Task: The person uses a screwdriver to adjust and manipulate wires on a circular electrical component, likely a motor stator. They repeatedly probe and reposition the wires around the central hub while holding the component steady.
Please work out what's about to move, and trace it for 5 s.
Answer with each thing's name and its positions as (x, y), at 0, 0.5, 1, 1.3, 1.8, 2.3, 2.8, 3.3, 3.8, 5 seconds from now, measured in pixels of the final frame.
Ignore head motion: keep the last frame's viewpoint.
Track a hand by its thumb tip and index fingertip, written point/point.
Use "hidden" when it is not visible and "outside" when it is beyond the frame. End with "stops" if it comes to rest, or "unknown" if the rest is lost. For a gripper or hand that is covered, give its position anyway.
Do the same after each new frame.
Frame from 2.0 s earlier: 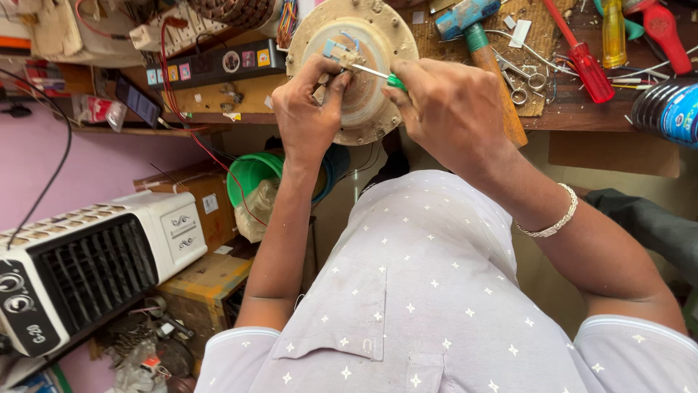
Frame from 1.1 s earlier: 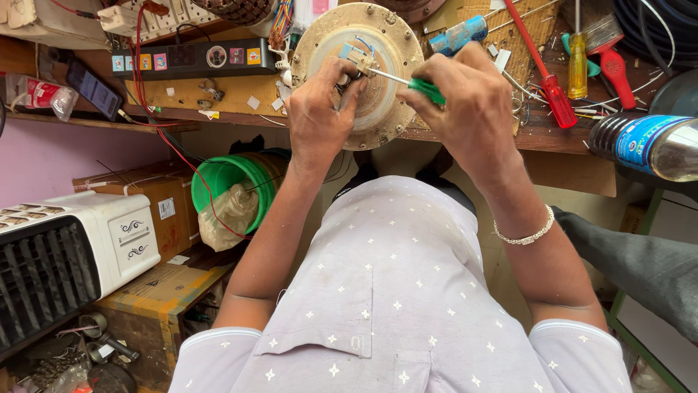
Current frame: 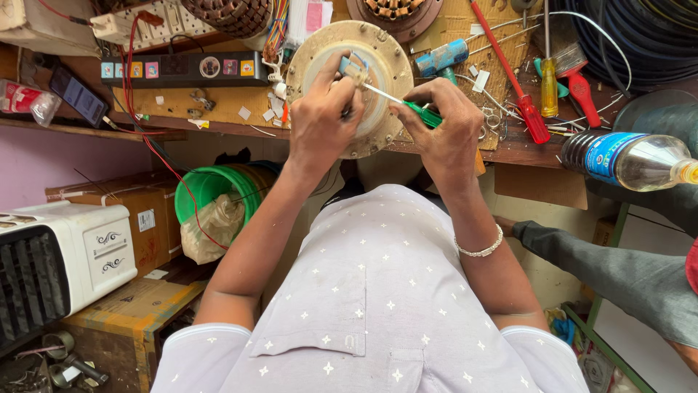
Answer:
green-handled screwdriver: (406, 104) (404, 109) (402, 108) (406, 110) (394, 107) (399, 88) (396, 95) (394, 100) (396, 99) (416, 70)
round cream fan motor housing: (350, 90) (351, 89) (358, 85) (360, 84) (358, 87) (357, 89) (356, 90) (353, 91) (347, 90) (333, 91)
left hand: (356, 91)/(348, 97) (346, 130)/(330, 105) (359, 92)/(353, 72) (357, 92)/(356, 78) (350, 94)/(342, 79) (345, 91)/(344, 79) (342, 97)/(337, 83) (339, 96)/(336, 83) (337, 93)/(332, 85) (338, 101)/(335, 89)
right hand: (390, 104)/(409, 101) (405, 112)/(412, 105) (403, 110)/(410, 106) (407, 108)/(411, 108) (400, 95)/(392, 114) (394, 93)/(408, 85) (395, 92)/(400, 89) (399, 96)/(399, 96) (385, 104)/(404, 96) (395, 66)/(389, 52)

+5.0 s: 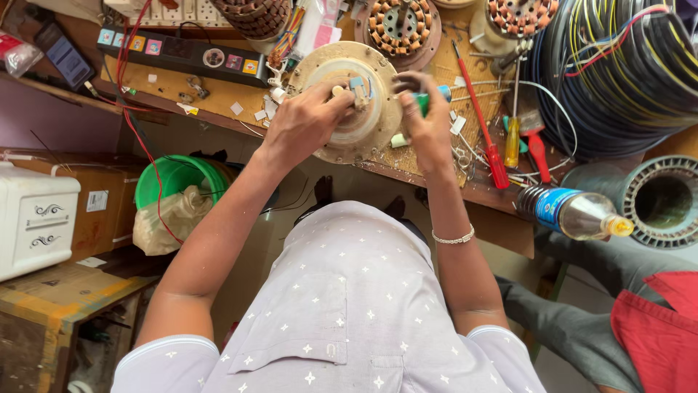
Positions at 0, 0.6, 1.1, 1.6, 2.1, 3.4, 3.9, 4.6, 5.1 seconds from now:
green-handled screwdriver: (420, 100) hidden hidden (447, 99) (439, 121) (393, 120) (401, 106) (408, 101) (399, 115)
round cream fan motor housing: (345, 103) (352, 102) (351, 97) (349, 101) (357, 100) (363, 97) (364, 91) (362, 92) (364, 99)
small blue bracket with terminal block: (359, 91) (368, 92) (375, 83) (362, 84) (368, 88) (352, 81) (362, 77) (363, 79) (362, 85)
left hand: (348, 113)/(347, 101) (348, 110)/(345, 106) (354, 103)/(354, 95) (351, 104)/(351, 98) (365, 108)/(358, 100) (358, 96)/(347, 99) (363, 92)/(355, 90) (366, 94)/(356, 93) (365, 102)/(357, 102)
right hand: (403, 93)/(399, 81) (403, 64)/(392, 59) (442, 6)/outside (455, 96)/(449, 87) (440, 127)/(445, 116) (389, 115)/(392, 126) (401, 112)/(403, 101) (404, 105)/(411, 94) (395, 113)/(406, 117)

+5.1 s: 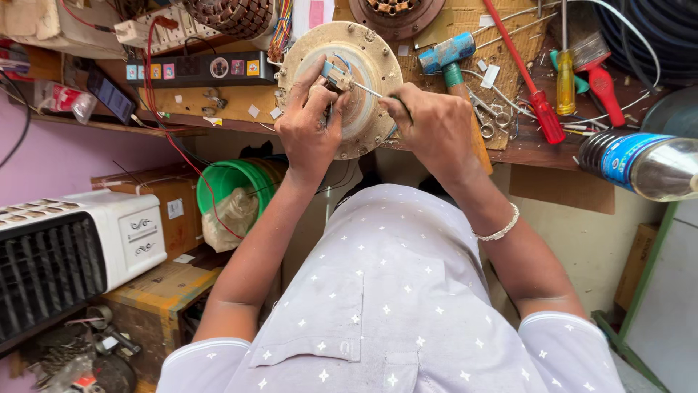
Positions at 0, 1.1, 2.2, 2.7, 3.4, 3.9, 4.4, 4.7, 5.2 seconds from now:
green-handled screwdriver: (387, 99) (393, 97) (398, 83) (416, 105) (425, 115) (415, 118) (409, 114) (403, 108) (399, 103)
left hand: (345, 93)/(334, 97) (349, 96)/(331, 96) (341, 106)/(327, 115) (359, 130)/(349, 114) (335, 102)/(310, 85) (340, 118)/(314, 104) (354, 122)/(334, 111) (359, 99)/(340, 106) (358, 93)/(345, 94)
right hand: (380, 99)/(397, 100) (389, 95)/(385, 50) (383, 91)/(404, 78) (422, 103)/(415, 103) (431, 112)/(421, 111) (422, 117)/(413, 115) (413, 117)/(407, 109) (401, 114)/(408, 104) (396, 108)/(406, 103)

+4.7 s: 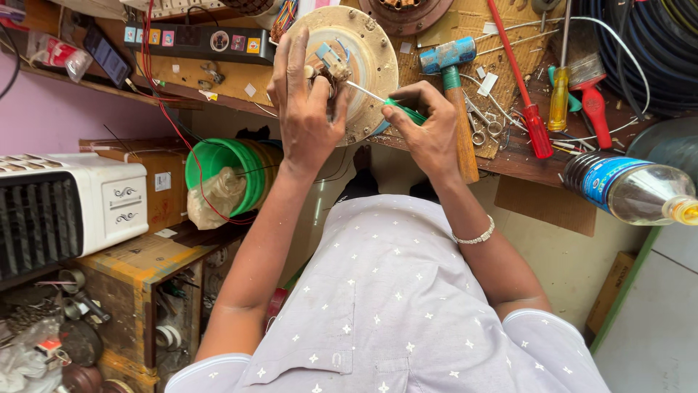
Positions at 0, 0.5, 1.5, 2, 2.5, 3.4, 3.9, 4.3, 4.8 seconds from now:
green-handled screwdriver: (386, 102) (386, 96) (384, 91) (381, 90) (380, 92) (390, 104) (378, 106) (434, 134) (449, 123)
round cream fan motor housing: (336, 75) (337, 75) (339, 73) (337, 69) (336, 75) (333, 76) (331, 78) (321, 76) (321, 76)
small blue bracket with terminal block: (333, 62) (327, 60) (341, 55) (340, 51) (336, 55) (338, 60) (330, 62) (315, 56) (315, 56)
left hand: (344, 88)/(325, 92) (343, 81)/(330, 81) (354, 81)/(339, 76) (354, 80)/(338, 79) (350, 80)/(334, 80) (350, 89)/(331, 97) (342, 105)/(327, 105) (285, 109)/(284, 100) (273, 41)/(277, 32)
right hand: (383, 107)/(392, 99) (379, 101)/(390, 97) (387, 93)/(396, 87) (381, 98)/(385, 71) (379, 96)/(383, 97) (398, 91)/(393, 110) (386, 98)/(389, 95) (448, 123)/(435, 131) (465, 110)/(451, 117)

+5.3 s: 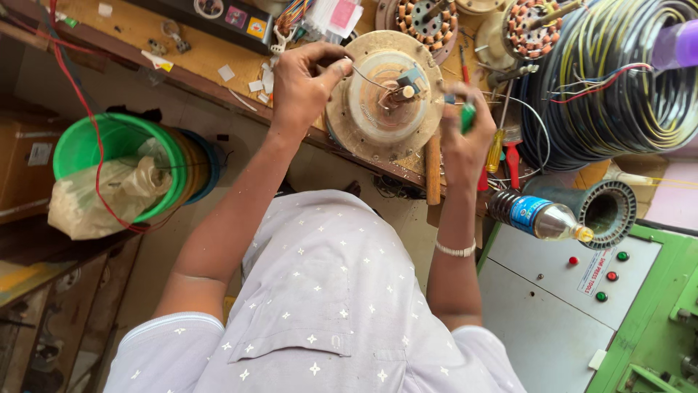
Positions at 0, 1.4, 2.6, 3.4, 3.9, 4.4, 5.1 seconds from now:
green-handled screwdriver: (465, 109) (465, 160) (455, 79) stops
round cream fan motor housing: (384, 95) (367, 81) (381, 86) (381, 86) (381, 86) (381, 94) (383, 93)
small blue bracket with terminal block: (411, 83) (458, 136) hidden hidden hidden hidden hidden
left hand: (347, 69)/(349, 60) (383, 83)/(378, 53) (341, 78)/(336, 71) (308, 57)/(319, 75) (321, 61)/(327, 78) (383, 104)/(400, 77) (398, 93)/(383, 80)
right hand: (442, 106)/(447, 97) (454, 147)/(458, 133) (439, 93)/(432, 89) (384, 96)/(389, 75) (414, 103)/(415, 103) (452, 105)/(452, 106) (392, 100)/(402, 89)

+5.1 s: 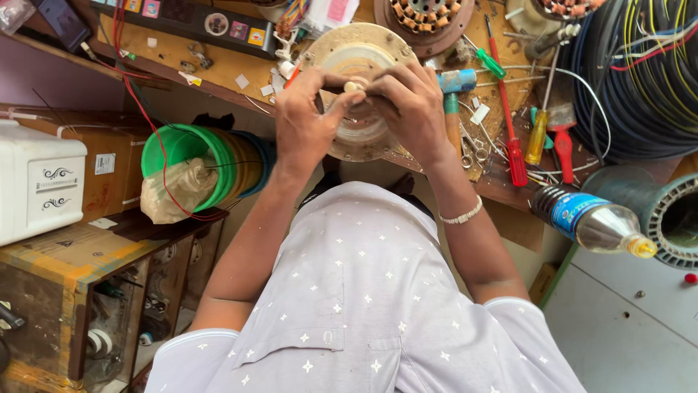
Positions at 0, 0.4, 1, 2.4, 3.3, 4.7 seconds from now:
left hand: (361, 93)/(343, 81) (357, 96)/(347, 79) (363, 95)/(354, 74) (365, 98)/(356, 77) (372, 105)/(340, 83) (362, 104)/(354, 86)
right hand: (365, 99)/(371, 86) (377, 103)/(384, 100) (367, 100)/(369, 83) (369, 97)/(370, 86) (374, 97)/(359, 61) (374, 99)/(362, 79)

